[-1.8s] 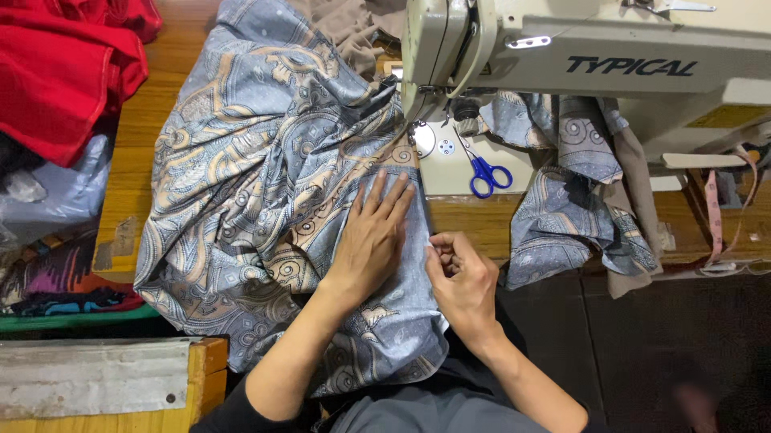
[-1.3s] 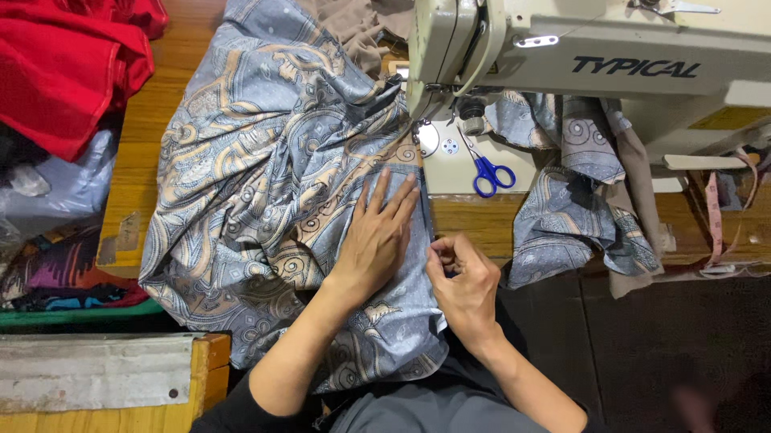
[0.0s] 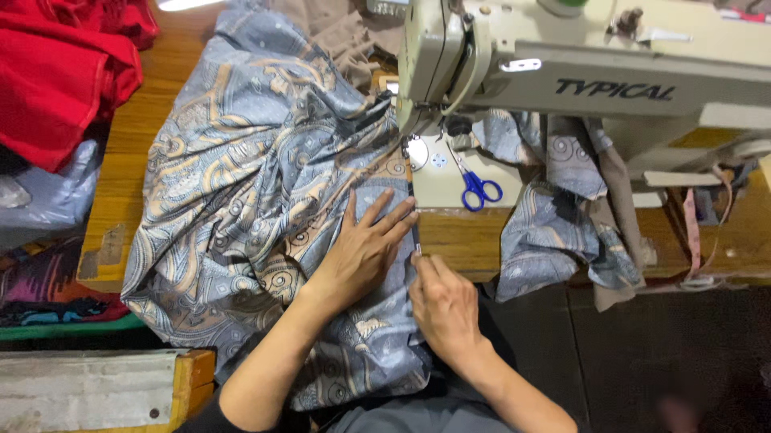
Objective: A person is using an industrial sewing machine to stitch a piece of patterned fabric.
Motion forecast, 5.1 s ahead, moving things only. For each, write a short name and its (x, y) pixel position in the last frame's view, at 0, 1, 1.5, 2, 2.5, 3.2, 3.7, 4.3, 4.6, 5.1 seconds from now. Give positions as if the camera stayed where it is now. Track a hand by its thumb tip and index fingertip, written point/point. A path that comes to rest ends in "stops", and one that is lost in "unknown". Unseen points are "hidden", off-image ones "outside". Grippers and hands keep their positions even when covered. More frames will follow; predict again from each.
left hand: (399, 243)/(418, 218) (393, 228)/(413, 202) (397, 228)/(414, 199) (394, 224)/(412, 194) (395, 217)/(410, 187) (395, 205)/(409, 178) (394, 197)/(408, 177) (401, 205)/(409, 190) (399, 221)/(413, 182) (398, 208)/(411, 175)
right hand: (419, 278)/(413, 259) (419, 261)/(409, 243) (417, 255)/(408, 241) (417, 251)/(409, 239) (415, 244)/(405, 229) (416, 234)/(405, 218) (418, 228)/(407, 209) (415, 223)/(405, 205) (416, 222)/(409, 212) (415, 217)/(405, 193)

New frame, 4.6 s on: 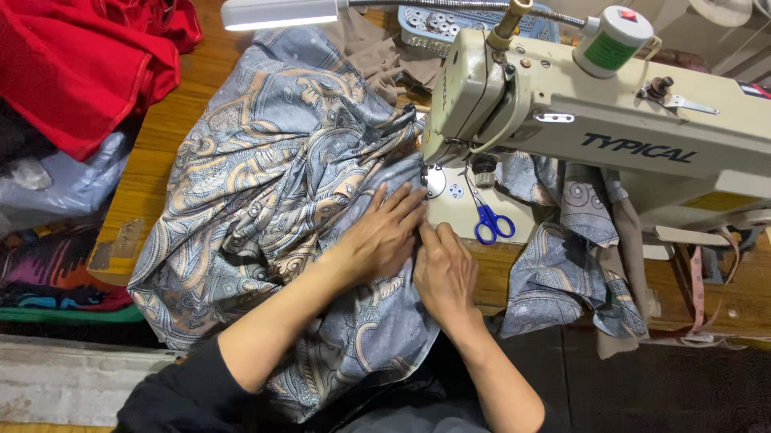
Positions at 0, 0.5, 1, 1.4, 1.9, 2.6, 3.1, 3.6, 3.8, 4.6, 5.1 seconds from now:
left hand: (410, 242)/(429, 204) (411, 229)/(427, 198) (411, 216)/(414, 196) (410, 205)/(412, 189) (415, 251)/(420, 214) (417, 250)/(428, 224) (418, 249)/(425, 226) (420, 249)/(427, 231) (418, 252)/(434, 223) (407, 250)/(426, 232) (408, 245)/(426, 227)
right hand: (427, 245)/(421, 233) (427, 240)/(419, 214) (425, 233)/(418, 208) (430, 223)/(420, 195) (435, 263)/(439, 239) (439, 271)/(444, 273) (434, 270)/(438, 283) (437, 273)/(438, 257) (436, 273)/(429, 261) (424, 285)/(416, 263) (426, 278)/(417, 256)

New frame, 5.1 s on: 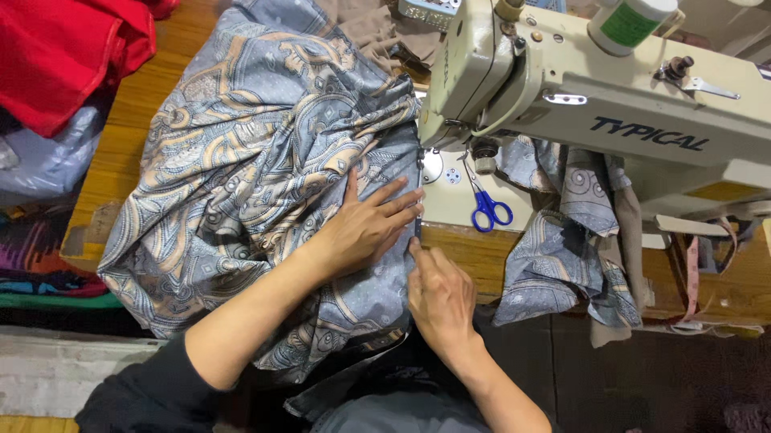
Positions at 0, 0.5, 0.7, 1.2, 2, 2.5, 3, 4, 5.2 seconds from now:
left hand: (401, 231)/(420, 212) (403, 221)/(423, 201) (402, 219)/(422, 199) (404, 227)/(421, 201) (403, 210)/(425, 190) (404, 200)/(417, 181) (403, 191)/(410, 182) (424, 236)/(415, 245) (405, 258)/(415, 238)
right hand: (419, 266)/(410, 243) (422, 258)/(413, 235) (421, 257)/(414, 230) (420, 252)/(413, 228) (424, 238)/(418, 212) (426, 229)/(418, 204) (426, 219)/(417, 200) (393, 292)/(405, 274) (429, 273)/(444, 258)

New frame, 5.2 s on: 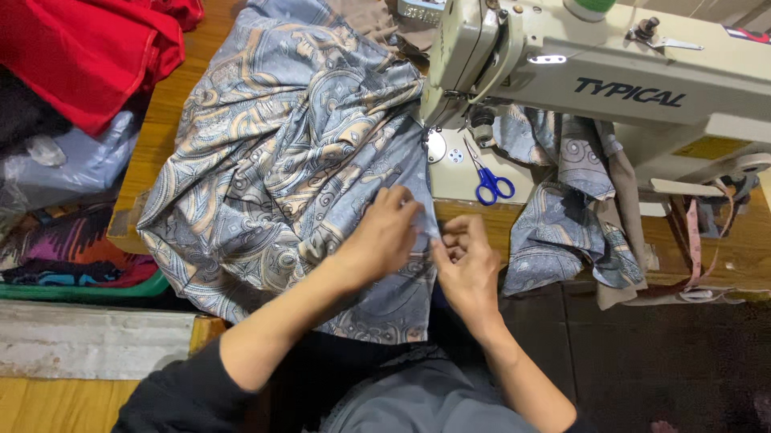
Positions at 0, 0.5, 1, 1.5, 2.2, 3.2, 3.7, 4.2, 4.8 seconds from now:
left hand: (413, 232)/(421, 213) (424, 244)/(428, 214) (423, 244)/(428, 211) (421, 243)/(429, 217) (412, 240)/(428, 215) (408, 231)/(426, 208) (405, 223)/(426, 198) (407, 218)/(429, 190) (410, 208)/(430, 182)
right hand: (436, 243)/(449, 228) (441, 252)/(443, 247) (437, 248)/(447, 233) (438, 253)/(433, 245) (430, 271)/(428, 243) (429, 264)/(425, 236) (427, 255)/(424, 226) (428, 243)/(422, 222) (430, 234)/(424, 214)

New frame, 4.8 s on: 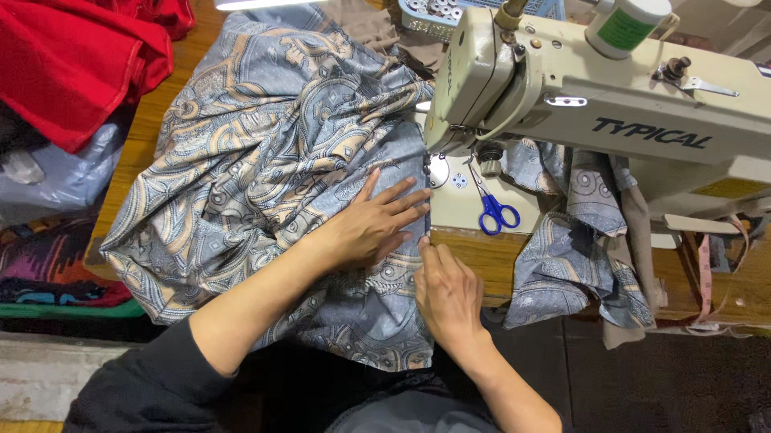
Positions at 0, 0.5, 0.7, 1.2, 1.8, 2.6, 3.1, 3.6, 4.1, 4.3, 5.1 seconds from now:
left hand: (405, 236)/(428, 209) (409, 225)/(429, 200) (409, 225)/(429, 199) (400, 257)/(424, 208) (408, 242)/(429, 210) (409, 230)/(429, 196) (411, 222)/(418, 189) (414, 222)/(419, 205) (415, 266)/(427, 235) stops
right hand: (427, 267)/(421, 244) (427, 262)/(421, 239) (428, 256)/(423, 231) (425, 257)/(424, 247) (423, 252)/(420, 240) (426, 238)/(421, 221) (427, 229)/(421, 212) (427, 230)/(422, 209) (425, 300)/(439, 263) (437, 289)/(451, 254) (435, 287)/(446, 265)

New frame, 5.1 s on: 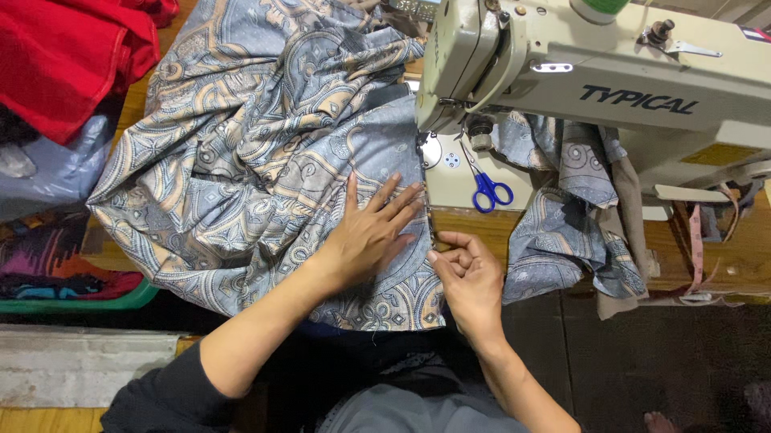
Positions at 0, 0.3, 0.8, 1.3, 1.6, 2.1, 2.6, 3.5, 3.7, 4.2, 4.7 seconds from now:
left hand: (414, 237)/(423, 201) (412, 236)/(424, 201) (406, 234)/(421, 207) (405, 234)/(422, 206) (404, 227)/(422, 200) (404, 215)/(423, 189) (404, 210)/(423, 183) (414, 208)/(416, 190) (398, 217)/(427, 185) (396, 205)/(425, 177) (399, 193)/(425, 168)
right hand: (431, 253)/(441, 233) (431, 258)/(428, 247) (421, 267)/(417, 250) (421, 265)/(415, 245) (421, 263)/(415, 240) (422, 249)/(414, 233) (423, 244)/(414, 226) (421, 230)/(416, 221) (423, 231)/(419, 226) (425, 219)/(416, 205) (426, 206)/(419, 191)

